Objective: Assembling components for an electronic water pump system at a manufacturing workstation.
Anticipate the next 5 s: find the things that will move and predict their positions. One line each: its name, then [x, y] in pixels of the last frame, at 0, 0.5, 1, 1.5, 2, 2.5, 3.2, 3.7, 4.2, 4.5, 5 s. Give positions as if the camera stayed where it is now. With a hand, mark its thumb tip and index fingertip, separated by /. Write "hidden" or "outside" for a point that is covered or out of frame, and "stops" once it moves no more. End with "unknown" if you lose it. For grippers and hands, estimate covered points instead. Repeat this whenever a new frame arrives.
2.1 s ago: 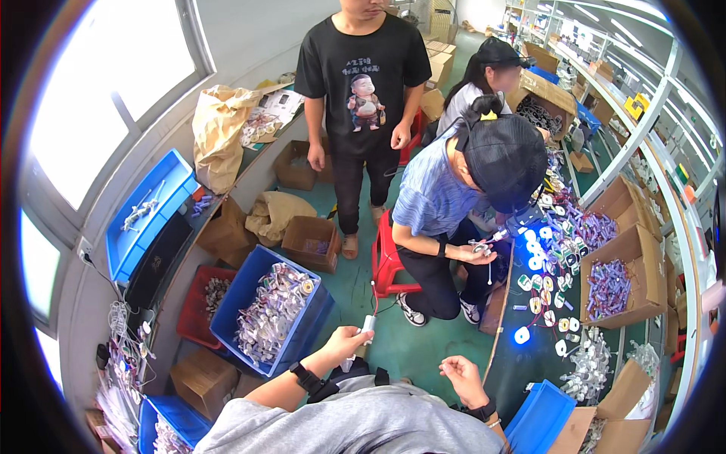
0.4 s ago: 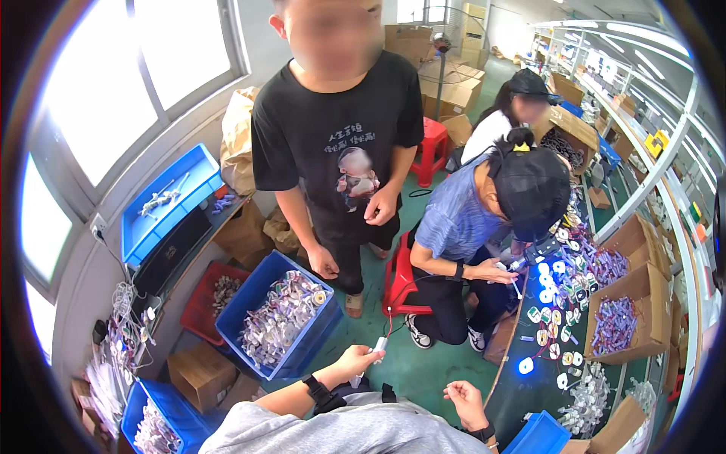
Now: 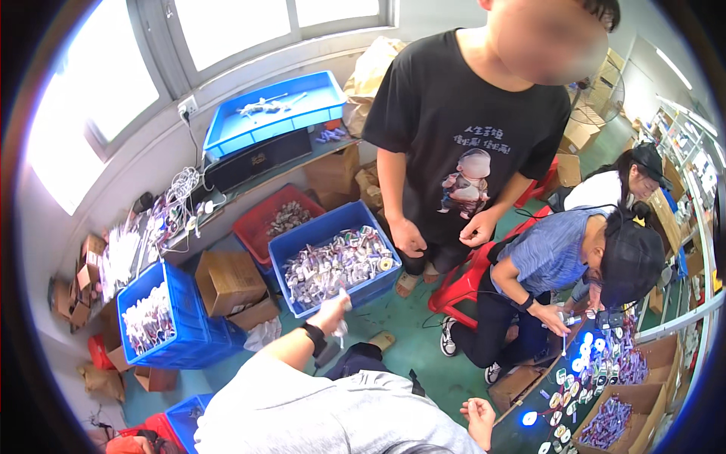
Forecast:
clear tube assembly with white cap: [339, 330] [253, 205] [311, 269] [398, 348] [482, 408] outside outside outside outside outside outside
left hand: [347, 292]/[347, 304] [289, 191]/[289, 191] [401, 351]/[394, 347] [407, 374]/[402, 366] [472, 415]/[466, 414] outside outside outside outside outside outside
right hand: [472, 404]/[471, 401] [470, 401]/[469, 400] [458, 418]/[460, 416] [451, 446]/[451, 445] [436, 442]/[443, 441] [430, 450]/[443, 452] outside outside outside outside outside

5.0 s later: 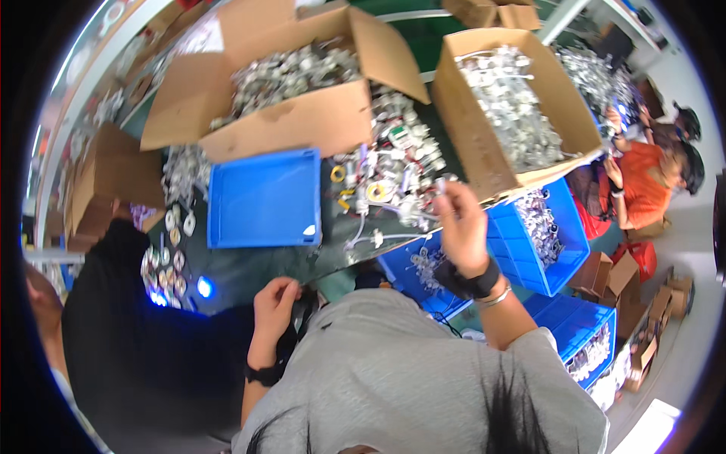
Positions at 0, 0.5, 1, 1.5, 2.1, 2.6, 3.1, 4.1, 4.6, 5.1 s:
clear tube assembly with white cap: [410, 212] [403, 213] [394, 223] [387, 238] [405, 269] [403, 278] [413, 283] [393, 245] [370, 241] [333, 230]
left hand: [294, 284]/[296, 285] [293, 293]/[295, 292] [301, 293]/[300, 291] [305, 304]/[303, 303] [319, 304]/[315, 303] [311, 294]/[309, 294] [295, 210]/[296, 202] [200, 113]/[200, 109] [218, 133]/[218, 132] [159, 139]/[170, 128]
right hand: [435, 199]/[436, 188] [429, 181]/[427, 173] [394, 179]/[392, 173] [382, 196]/[380, 190] [415, 222]/[410, 215] [415, 232]/[412, 222] [428, 239]/[426, 225] [417, 183]/[417, 175] [400, 187]/[402, 181] [352, 183]/[350, 172]

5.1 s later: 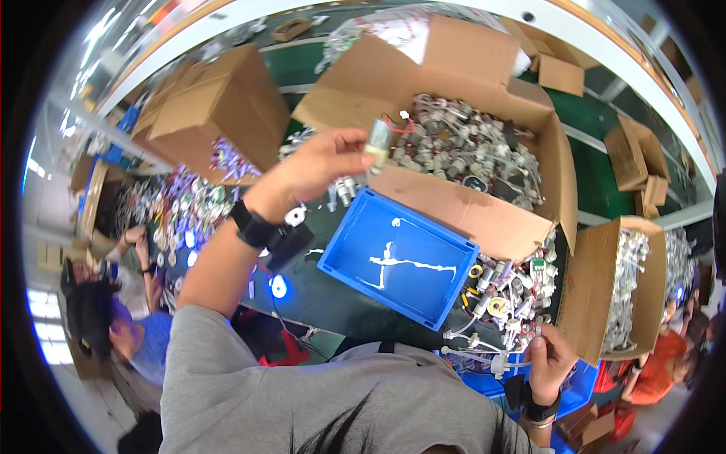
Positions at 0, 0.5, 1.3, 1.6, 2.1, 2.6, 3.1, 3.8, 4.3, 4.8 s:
clear tube assembly with white cap: [498, 363] [397, 406] [364, 440] [363, 439] [315, 425] [281, 411] [308, 403] [310, 418] [294, 421] [294, 422]
gray and cream pump motor with wires: [378, 143] [344, 333] [332, 405] [329, 411] [278, 377] [238, 365] [257, 376] [254, 387] [252, 390] [260, 392]
left hand: [375, 159]/[385, 149] [336, 344]/[351, 317] [343, 425]/[322, 376] [346, 431]/[311, 382] [285, 399]/[269, 348] [244, 385]/[231, 340] [276, 400]/[242, 351] [274, 412]/[238, 364] [269, 417]/[235, 360] [279, 416]/[244, 364]
right hand: [533, 339]/[536, 329] [402, 380]/[402, 368] [380, 423]/[374, 412] [373, 421]/[372, 414] [321, 406]/[323, 398] [282, 390]/[282, 380] [306, 385]/[311, 376] [296, 398]/[304, 388] [291, 404]/[294, 393] [296, 406]/[299, 398]

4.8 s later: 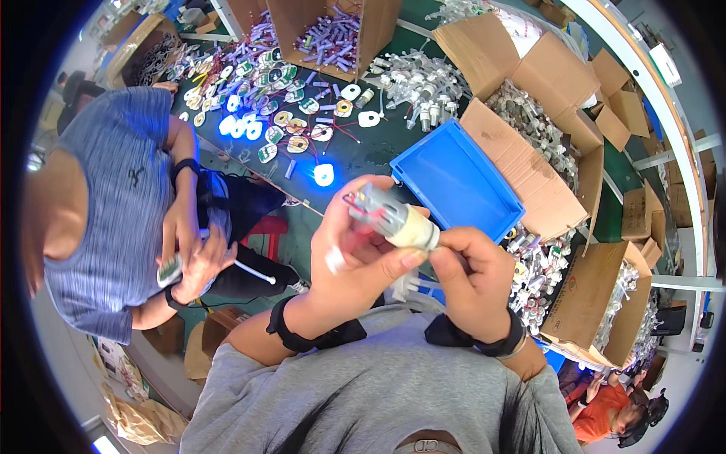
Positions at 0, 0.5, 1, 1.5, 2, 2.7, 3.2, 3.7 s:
clear tube assembly with white cap: [405, 284] [410, 248] [415, 272] [346, 205] [337, 199] [332, 194] [310, 191] [380, 268]
gray and cream pump motor with wires: [396, 219] [395, 204] [406, 222] [363, 221] [355, 202] [347, 194] [329, 199] hidden
white disc with green circuit board and wired battery: [268, 152] [268, 152] [268, 152] [268, 152] [274, 157] [245, 123] [260, 150] [338, 251]
left hand: [417, 256]/[383, 179] [412, 227]/[387, 176] [414, 247]/[404, 196] [317, 183]/[325, 178] [278, 161]/[264, 154] [245, 125]/[245, 113] [257, 150]/[258, 134] [345, 239]/[351, 226]
right hand: [432, 251]/[430, 246] [427, 232]/[435, 209] [422, 196]/[412, 190] [408, 182]/[393, 203] [390, 202]/[385, 210] [361, 211]/[359, 190] [344, 210]/[337, 192] [367, 237]/[368, 227]

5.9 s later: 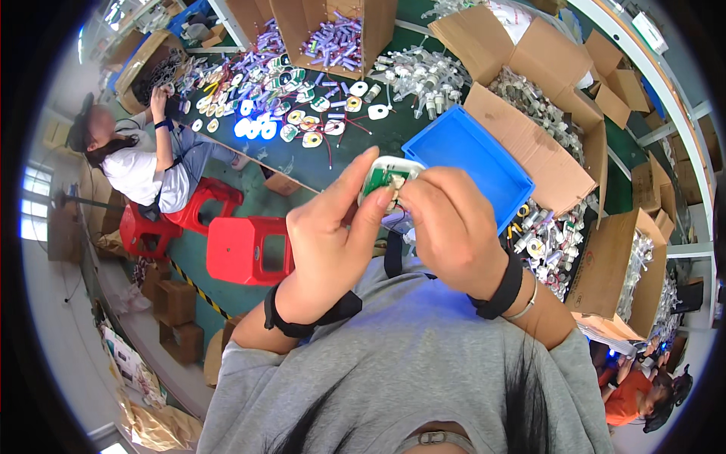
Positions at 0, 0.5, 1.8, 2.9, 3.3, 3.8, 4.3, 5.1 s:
clear tube assembly with white cap: hidden [404, 194] [445, 179] [464, 177] [487, 169] [499, 175] [493, 188] [500, 200]
gray and cream pump motor with wires: [398, 222] [425, 172] [387, 169] [417, 166] [442, 159] [456, 161] [464, 187] [472, 195]
white disc with green circuit board and wired battery: [390, 182] [402, 117] [314, 166] [358, 146] [374, 153] [389, 161] [420, 189] [432, 200]
left hand: [382, 191]/[370, 152] [388, 111]/[380, 81] [296, 161]/[296, 152] [339, 137]/[343, 132] [355, 142]/[358, 137] [373, 151]/[376, 146] [408, 176]/[412, 178] [423, 187]/[426, 187]
right hand: [412, 207]/[409, 192] [432, 199]/[440, 168] [435, 195]/[431, 178] [464, 181]/[469, 169] [488, 162]/[496, 157] [502, 167]/[505, 158] [499, 185]/[495, 183] [510, 185]/[501, 184]

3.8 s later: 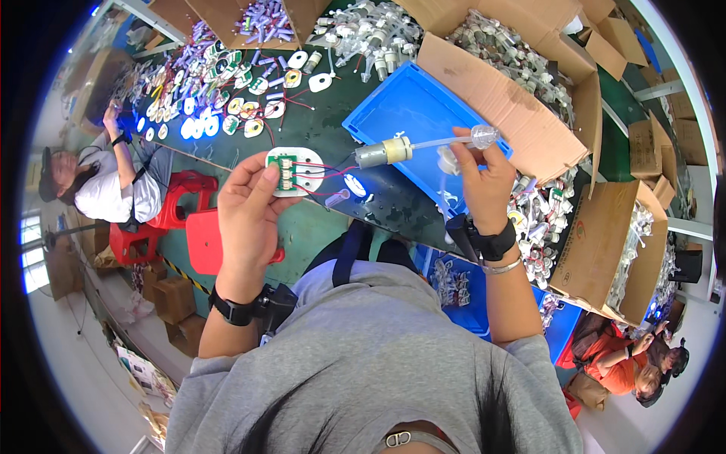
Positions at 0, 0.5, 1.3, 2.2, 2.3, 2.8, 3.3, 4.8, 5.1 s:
clear tube assembly with white cap: [451, 157] [455, 162] [465, 175] [471, 173] [472, 174] [474, 175] [482, 183] [479, 223] [505, 211]
gray and cream pump motor with wires: [383, 152] [414, 168] [425, 177] [422, 177] [421, 176] [423, 172] [423, 174] [428, 223] [455, 225]
white disc with green circuit board and wired battery: [294, 171] [354, 183] [371, 193] [363, 191] [364, 190] [364, 184] [364, 177] [370, 211] [385, 230]
left hand: [269, 168]/[277, 156] [336, 171]/[345, 170] [356, 180]/[363, 178] [348, 179]/[357, 177] [349, 178]/[358, 176] [349, 172]/[358, 171] [350, 164]/[359, 163] [360, 197]/[369, 195] [376, 221]/[383, 214]
right hand: [454, 147]/[460, 134] [462, 158]/[458, 154] [476, 156]/[465, 155] [479, 156]/[470, 149] [480, 156]/[471, 149] [484, 157]/[476, 149] [492, 163]/[484, 158] [493, 223]/[487, 229] [522, 222]/[519, 211]

